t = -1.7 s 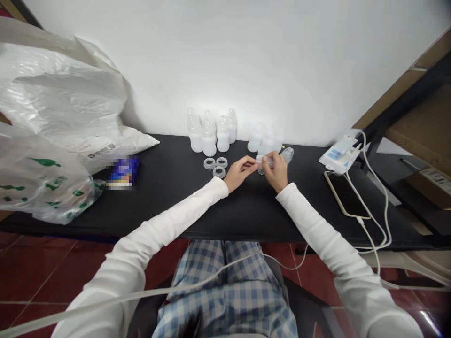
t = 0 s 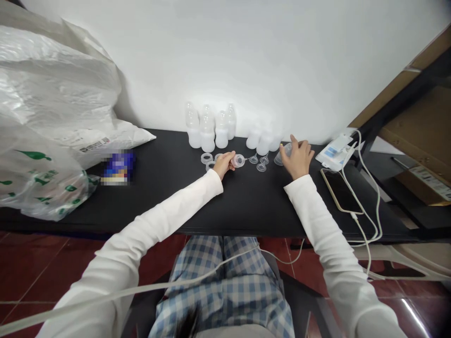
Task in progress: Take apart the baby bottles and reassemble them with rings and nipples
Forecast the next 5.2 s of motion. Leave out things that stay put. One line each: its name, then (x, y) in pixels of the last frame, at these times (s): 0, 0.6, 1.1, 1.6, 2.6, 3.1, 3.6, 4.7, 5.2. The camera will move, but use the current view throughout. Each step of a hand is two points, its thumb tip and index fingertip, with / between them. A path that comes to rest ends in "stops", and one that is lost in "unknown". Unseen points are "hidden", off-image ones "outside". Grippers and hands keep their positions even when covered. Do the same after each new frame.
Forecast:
frosted baby bottle body: (195, 135) (195, 135) (195, 135) (195, 135) (195, 135) (195, 135) (195, 133) (224, 148) (236, 164)
clear dome bottle cap: hidden hidden hidden hidden hidden hidden hidden (254, 139) (266, 161)
translucent screw ring: (238, 161) (246, 158) (247, 161) (244, 167) (231, 167) (224, 165) (216, 161) stops
translucent screw ring: hidden hidden hidden hidden hidden hidden hidden (245, 142) (257, 161)
translucent screw ring: (206, 159) (206, 159) (206, 159) (206, 159) (206, 159) (198, 159) hidden hidden (191, 159)
clear silicone nipple: (240, 161) (250, 158) (252, 162) (247, 167) (249, 167) (249, 167) (249, 167) hidden hidden
left hand: (237, 150)/(235, 159) (247, 155)/(242, 159) (250, 162)/(250, 155) (245, 159)/(249, 161) (235, 171)/(233, 161) (226, 167)/(225, 162) (197, 142)/(192, 127) (222, 157)/(224, 146) (231, 167)/(239, 164)
right hand: (281, 146)/(289, 138) (251, 165)/(251, 153) (251, 166)/(252, 160) (250, 167)/(248, 169) (256, 166)/(247, 160) (256, 162)/(250, 156) (257, 161)/(251, 156) (256, 162)/(253, 149) (265, 152)/(259, 159)

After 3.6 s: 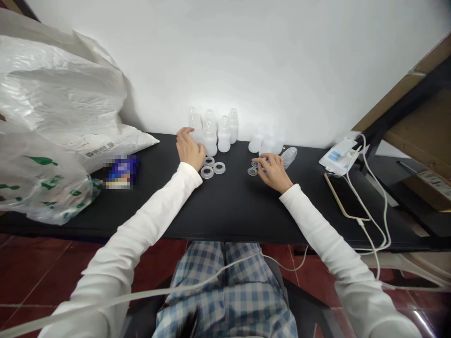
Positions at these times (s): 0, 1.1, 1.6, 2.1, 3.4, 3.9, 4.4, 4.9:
frosted baby bottle body: (198, 137) (227, 152) (238, 168) (241, 166) (225, 154) (224, 130) (245, 141) (249, 142)
clear dome bottle cap: hidden (256, 144) (269, 166) (269, 166) (269, 163) (249, 172) (273, 158) (278, 153)
translucent screw ring: hidden (247, 147) (259, 166) (260, 166) (258, 160) (241, 167) (267, 152) (270, 148)
left hand: (200, 146)/(194, 131) (224, 161)/(226, 150) (233, 172)/(242, 168) (235, 174)/(243, 161) (210, 144)/(218, 148) (221, 139)/(222, 127) (248, 150)/(240, 140) (248, 155)/(244, 144)
right hand: (259, 166)/(253, 160) (258, 166)/(255, 153) (267, 157)/(261, 163) (265, 158)/(261, 164) (264, 163)/(264, 162) (240, 175)/(246, 167) (262, 158)/(272, 154) (268, 154)/(276, 146)

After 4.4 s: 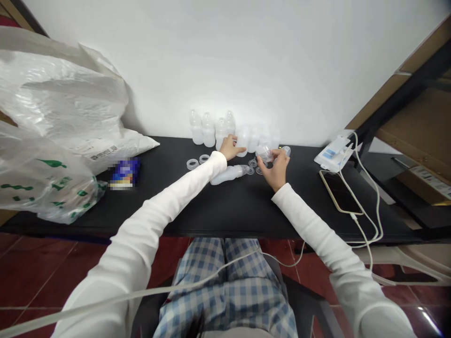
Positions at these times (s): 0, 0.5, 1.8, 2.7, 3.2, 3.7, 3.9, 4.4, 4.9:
clear dome bottle cap: (268, 157) (273, 152) (255, 168) (261, 154) (252, 155) (244, 157) (244, 161) (295, 140) (286, 147)
translucent screw ring: (263, 151) (266, 148) (249, 168) (254, 153) (242, 154) (236, 155) (236, 160) (235, 150) (237, 149)
left hand: (245, 150)/(237, 140) (246, 155)/(241, 145) (253, 145)/(245, 156) (252, 153)/(250, 155) (242, 147)/(236, 154) (241, 146)/(232, 154) (238, 150)/(231, 156) (233, 140)/(233, 149) (235, 140)/(232, 149)
right hand: (258, 157)/(268, 153) (264, 154)/(272, 145) (255, 169)/(246, 172) (253, 159)/(258, 148) (245, 153)/(247, 150) (239, 166)/(243, 172) (240, 170)/(245, 175) (286, 143)/(294, 131) (276, 146)/(284, 134)

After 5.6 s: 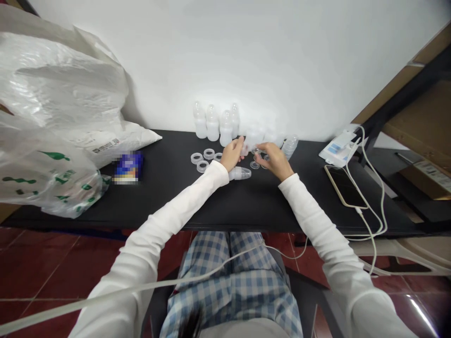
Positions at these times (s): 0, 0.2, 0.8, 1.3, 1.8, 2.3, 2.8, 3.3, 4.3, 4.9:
frosted baby bottle body: (231, 174) (231, 174) (231, 174) (210, 174) (249, 165) (243, 147) (233, 148) (221, 138) (224, 142) (227, 144)
clear dome bottle cap: (246, 174) (246, 174) (246, 174) (233, 166) (265, 141) (270, 142) (263, 146) (275, 135) (315, 134) (294, 162)
translucent screw ring: (244, 148) (231, 133) (199, 147) hidden hidden hidden hidden hidden hidden hidden
translucent screw ring: (238, 173) (238, 173) (238, 173) (226, 169) (259, 149) (261, 143) (251, 147) (237, 135) (240, 137) (243, 142)
clear silicone nipple: (256, 153) (282, 152) (272, 160) (279, 166) stops
clear silicone nipple: hidden hidden hidden hidden hidden hidden hidden (244, 134) (247, 136) (250, 142)
left hand: (245, 133)/(245, 148) (231, 123)/(228, 132) (201, 148)/(196, 147) (212, 140)/(213, 141) (223, 160)/(222, 160) (232, 146)/(233, 138) unknown
right hand: (257, 153)/(253, 149) (278, 154)/(278, 148) (266, 160)/(265, 157) (236, 174)/(229, 161) (260, 139)/(257, 145) (272, 132)/(262, 135) (255, 140)/(255, 143) (271, 141)/(267, 136) (308, 133)/(317, 126) (310, 129)/(304, 135)

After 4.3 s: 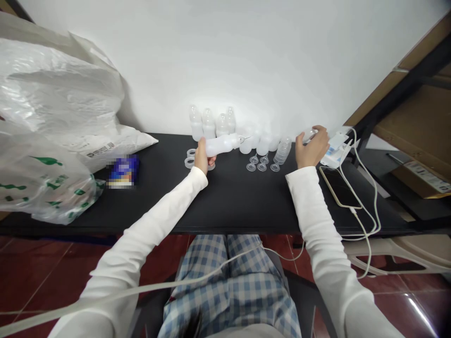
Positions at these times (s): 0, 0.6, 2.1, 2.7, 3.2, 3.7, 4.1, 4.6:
frosted baby bottle body: (218, 146) (221, 148) (229, 157) (233, 162) (233, 154) (228, 153) (221, 138) (237, 139)
clear dome bottle cap: (309, 137) (290, 164) stops
translucent screw ring: (235, 141) (237, 145) (248, 159) (252, 161) (254, 154) (257, 156) (273, 143) (276, 141)
clear silicone nipple: (243, 139) (246, 145) hidden (259, 162) (262, 159) (264, 157) (279, 140) (280, 139)
left hand: (203, 132)/(212, 149) (209, 135)/(214, 150) (216, 144)/(214, 153) (223, 149)/(221, 163) (226, 151)/(222, 146) (210, 139)/(215, 153) (227, 149)/(212, 143) (241, 152)/(234, 142)
right hand: (302, 135)/(311, 129) (304, 131)/(298, 137) (239, 165)/(240, 151) (249, 159)/(245, 157) (244, 161)/(248, 142) (256, 154)/(254, 154) (266, 143)/(278, 134) (268, 142)/(280, 132)

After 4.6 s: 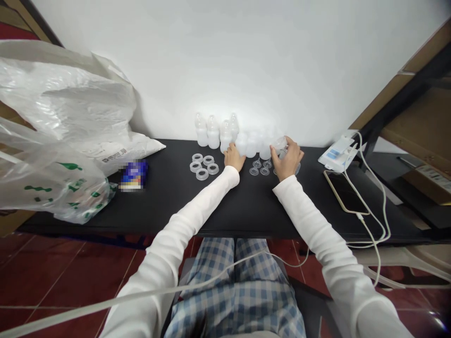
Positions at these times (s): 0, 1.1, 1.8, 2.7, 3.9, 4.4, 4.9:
frosted baby bottle body: (225, 140) (225, 140) (225, 140) (225, 140) (225, 140) (226, 145) (236, 164)
clear dome bottle cap: (226, 126) (226, 126) (226, 126) (226, 126) (226, 126) (235, 135) (261, 155)
translucent screw ring: (279, 146) (245, 161) (241, 161) (223, 159) hidden hidden hidden
clear silicone nipple: (283, 144) (250, 163) (246, 163) (247, 163) (247, 166) hidden hidden
left hand: (244, 156)/(238, 146) (246, 160)/(243, 166) (241, 158)/(236, 167) (221, 150)/(220, 160) (222, 164)/(221, 154) (220, 160)/(214, 150) (237, 163)/(234, 160)
right hand: (271, 147)/(283, 137) (243, 166)/(246, 152) (244, 166)/(244, 166) (249, 166)/(247, 162) (234, 138)/(230, 125) (230, 138)/(231, 130) (258, 146)/(261, 156)

